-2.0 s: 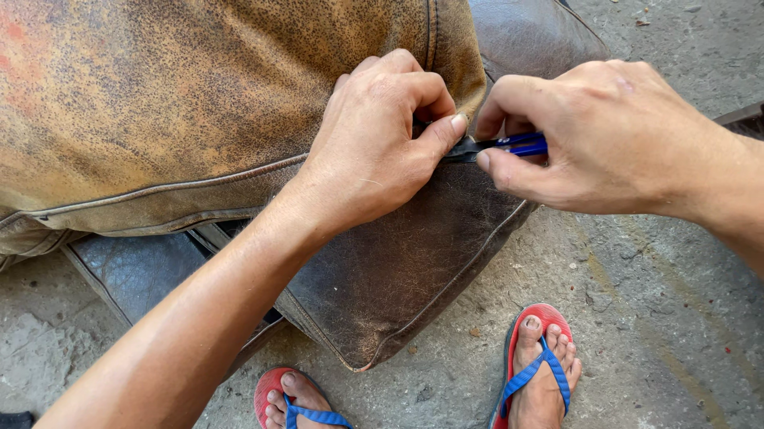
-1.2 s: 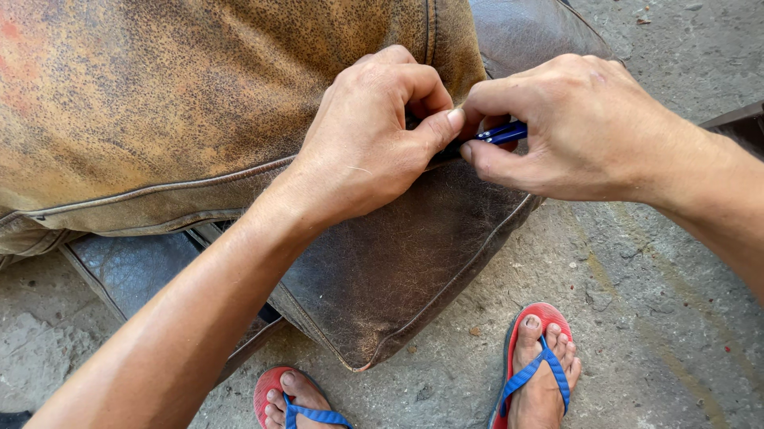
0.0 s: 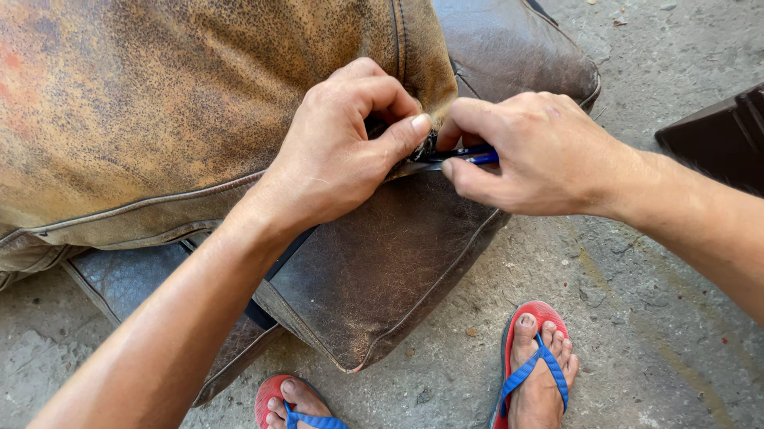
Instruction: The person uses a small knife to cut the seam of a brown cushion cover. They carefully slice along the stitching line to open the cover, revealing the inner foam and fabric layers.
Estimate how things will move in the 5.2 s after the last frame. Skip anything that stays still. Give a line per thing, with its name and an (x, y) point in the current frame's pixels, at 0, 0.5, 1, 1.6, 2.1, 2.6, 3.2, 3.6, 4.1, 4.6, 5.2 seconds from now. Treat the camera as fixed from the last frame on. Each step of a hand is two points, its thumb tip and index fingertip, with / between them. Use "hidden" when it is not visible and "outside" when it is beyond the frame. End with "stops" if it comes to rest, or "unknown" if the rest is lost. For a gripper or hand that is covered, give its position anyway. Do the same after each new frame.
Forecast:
blue-handled thread snips: (456, 156) (499, 134) (479, 132) (475, 109) (460, 128) (455, 137) (469, 127) (498, 91) (468, 107) (442, 89) (433, 94)
worn tan leather cushion: (191, 101) (196, 90) (187, 82) (181, 75) (176, 77) (171, 77) (174, 70) (178, 71) (178, 68) (178, 63) (180, 60)
left hand: (425, 127)/(412, 123) (414, 172)/(411, 123) (409, 148)/(403, 138) (398, 117)/(388, 120) (398, 118)/(388, 121) (399, 125)/(386, 127) (412, 160)/(419, 125) (410, 128)/(415, 113) (412, 126)/(412, 113) (404, 129)/(413, 116) (403, 133)/(409, 116)
right hand: (454, 171)/(459, 143) (468, 150)/(477, 126) (450, 144)/(448, 122) (434, 122)/(426, 94) (423, 129)/(437, 99) (428, 140)/(442, 118) (431, 145)/(437, 144) (457, 119)/(450, 118) (428, 119)/(426, 100) (421, 98)/(420, 83) (413, 109)/(413, 98)

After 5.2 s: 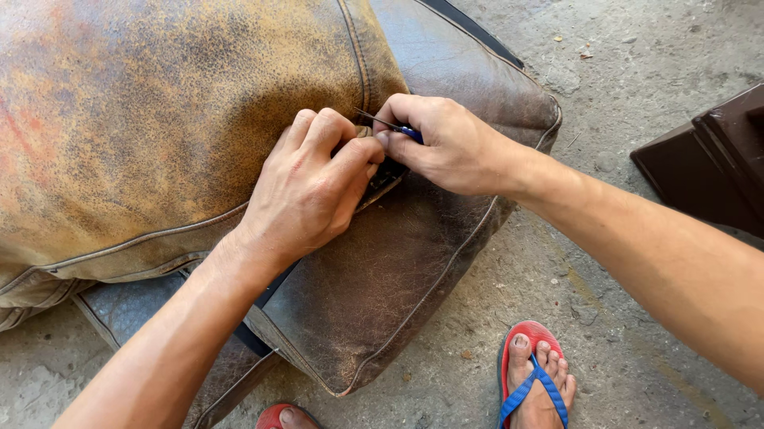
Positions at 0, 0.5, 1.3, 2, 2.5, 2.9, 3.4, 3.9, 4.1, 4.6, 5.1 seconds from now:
blue-handled thread snips: (400, 129) (401, 120) (403, 149) (482, 136) (393, 158) (391, 162) (409, 146) (390, 157) (415, 145) (405, 147) (414, 144)
worn tan leather cushion: (170, 119) (160, 121) (155, 127) (150, 126) (160, 131) (162, 131) stops
left hand: (372, 165)/(375, 150) (387, 160)/(370, 151) (363, 161)/(359, 139) (367, 162)/(365, 142) (365, 157)/(359, 138) (363, 157)/(359, 140) (363, 157)/(359, 140) (362, 159)/(359, 141) stops
right hand: (382, 143)/(382, 133) (381, 136)/(382, 131) (382, 157)/(389, 139) (457, 152)/(481, 126) (403, 167)/(405, 143) (415, 158)/(394, 140) (414, 155)/(400, 140) (416, 152)/(432, 158) (416, 154)/(417, 150) (413, 158)/(407, 151) (412, 153)/(414, 150)

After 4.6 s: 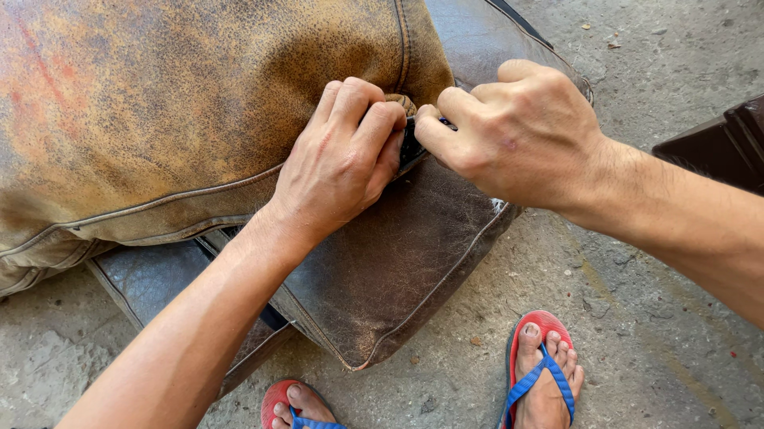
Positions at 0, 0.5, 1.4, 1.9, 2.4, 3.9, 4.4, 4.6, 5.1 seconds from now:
blue-handled thread snips: (444, 122) (454, 119) (448, 110) (440, 133) (452, 131) (426, 116) (424, 132) (419, 132) (446, 127)
worn tan leather cushion: (201, 87) (202, 87) (202, 86) (202, 85) (199, 84) (202, 88) (220, 102) (221, 110) (219, 119)
left hand: (396, 134)/(398, 112) (396, 138)/(397, 111) (397, 138)/(394, 119) (394, 148)/(397, 113) (395, 150)/(401, 135) (401, 144)/(385, 151) (393, 133)/(384, 143) stops
right hand: (451, 134)/(446, 125) (451, 128)/(454, 124) (418, 130)/(418, 106) (417, 148)/(426, 122) (425, 138)/(433, 136) (416, 130)/(420, 102) (453, 149)/(438, 112) (455, 139)/(435, 119) (456, 142)/(434, 120)

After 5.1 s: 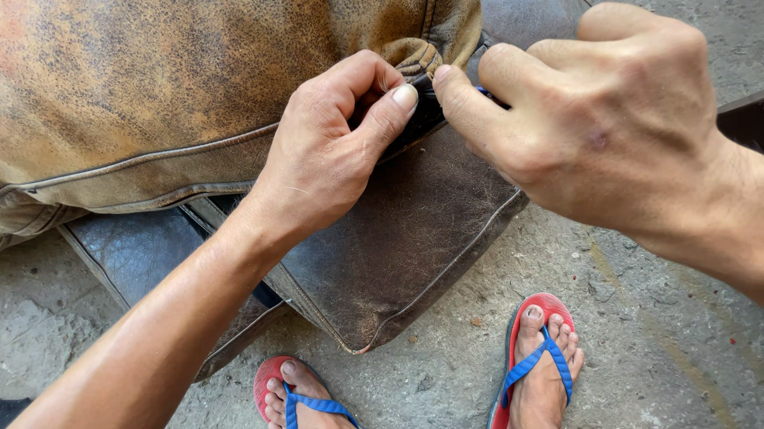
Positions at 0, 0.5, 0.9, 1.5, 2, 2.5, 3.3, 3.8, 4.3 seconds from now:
blue-handled thread snips: (477, 91) (431, 94) (428, 88) (440, 97) (466, 104) (486, 98) (458, 94) (439, 29) (442, 33)
worn tan leather cushion: (209, 67) (211, 69) (214, 64) (218, 63) (215, 66) (217, 57) (205, 53) (197, 42) (197, 36)
left hand: (414, 95)/(401, 108) (408, 102)/(400, 115) (411, 111)/(402, 115) (409, 122)/(400, 119) (414, 121)/(402, 118) (408, 134)/(396, 133) (403, 128)/(393, 136) (376, 104)/(378, 127) (397, 110)/(381, 90)
right hand: (488, 109)/(463, 81) (476, 107)/(458, 76) (474, 99)/(447, 67) (492, 114)/(465, 78) (484, 107)/(479, 94) (500, 117)/(470, 82) (436, 119)/(445, 78) (409, 53)/(423, 54) (422, 70)/(423, 74)

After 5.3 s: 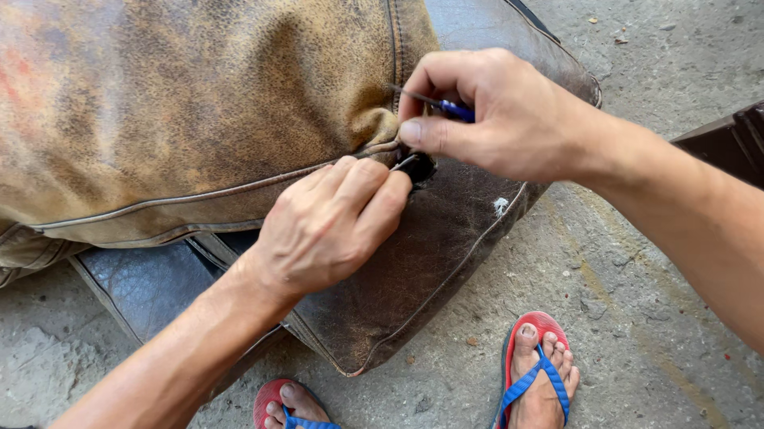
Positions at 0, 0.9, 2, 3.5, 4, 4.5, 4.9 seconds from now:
blue-handled thread snips: (444, 106) (423, 123) (394, 78) (374, 97) (373, 102) (380, 106) (371, 108)
worn tan leather cushion: (193, 93) (172, 91) (165, 107) (157, 105) stops
left hand: (390, 206)/(397, 180) (390, 169)/(375, 160) (347, 83)/(337, 86) (346, 103)/(338, 103) (350, 102)/(341, 100) (350, 119)/(344, 116) (356, 120)/(345, 120)
right hand: (409, 139)/(410, 125) (397, 128)/(403, 128) (415, 95)/(392, 57) (404, 101)/(409, 97) (400, 103)/(411, 103) (408, 107)/(400, 94) (406, 111)/(384, 96)

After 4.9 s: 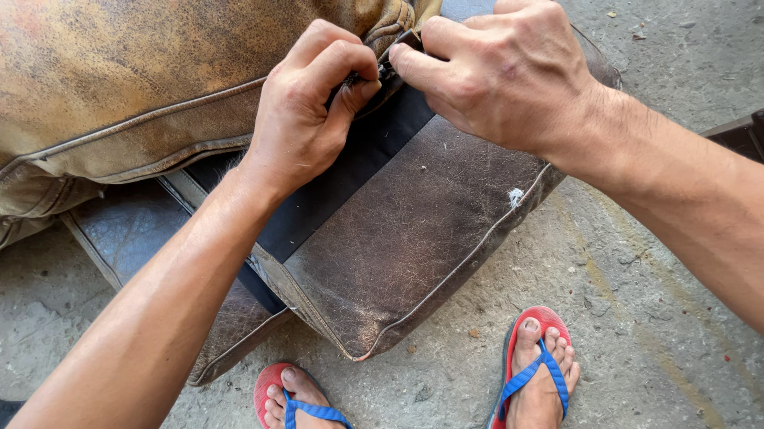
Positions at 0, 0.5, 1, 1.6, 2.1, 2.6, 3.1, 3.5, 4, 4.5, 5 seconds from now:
blue-handled thread snips: (394, 69) (415, 72) (419, 43) (453, 46) (429, 67) (410, 110) (442, 47) (414, 59) (409, 62) (407, 70) (432, 60)
worn tan leather cushion: (179, 45) (196, 43) (187, 44) (184, 57) (167, 65) (175, 52) (165, 58) outside outside outside (143, 23)
left hand: (376, 84)/(366, 80) (370, 121)/(373, 114) (380, 117)/(390, 95) (377, 72)/(379, 68) (375, 83)/(377, 72) (373, 54)/(374, 59) (377, 60)/(377, 63) (368, 64)/(364, 60) (363, 54)/(357, 54) (364, 62)/(358, 63) (382, 53)/(378, 57)
right hand: (428, 75)/(408, 56) (430, 86)/(425, 52) (397, 51)/(416, 38) (424, 63)/(442, 54) (420, 103)/(419, 66) (411, 98)/(423, 94) (410, 62)/(420, 38) (399, 81)/(412, 54) (389, 73)/(414, 55) (387, 80)/(416, 61) (411, 78)/(434, 56)

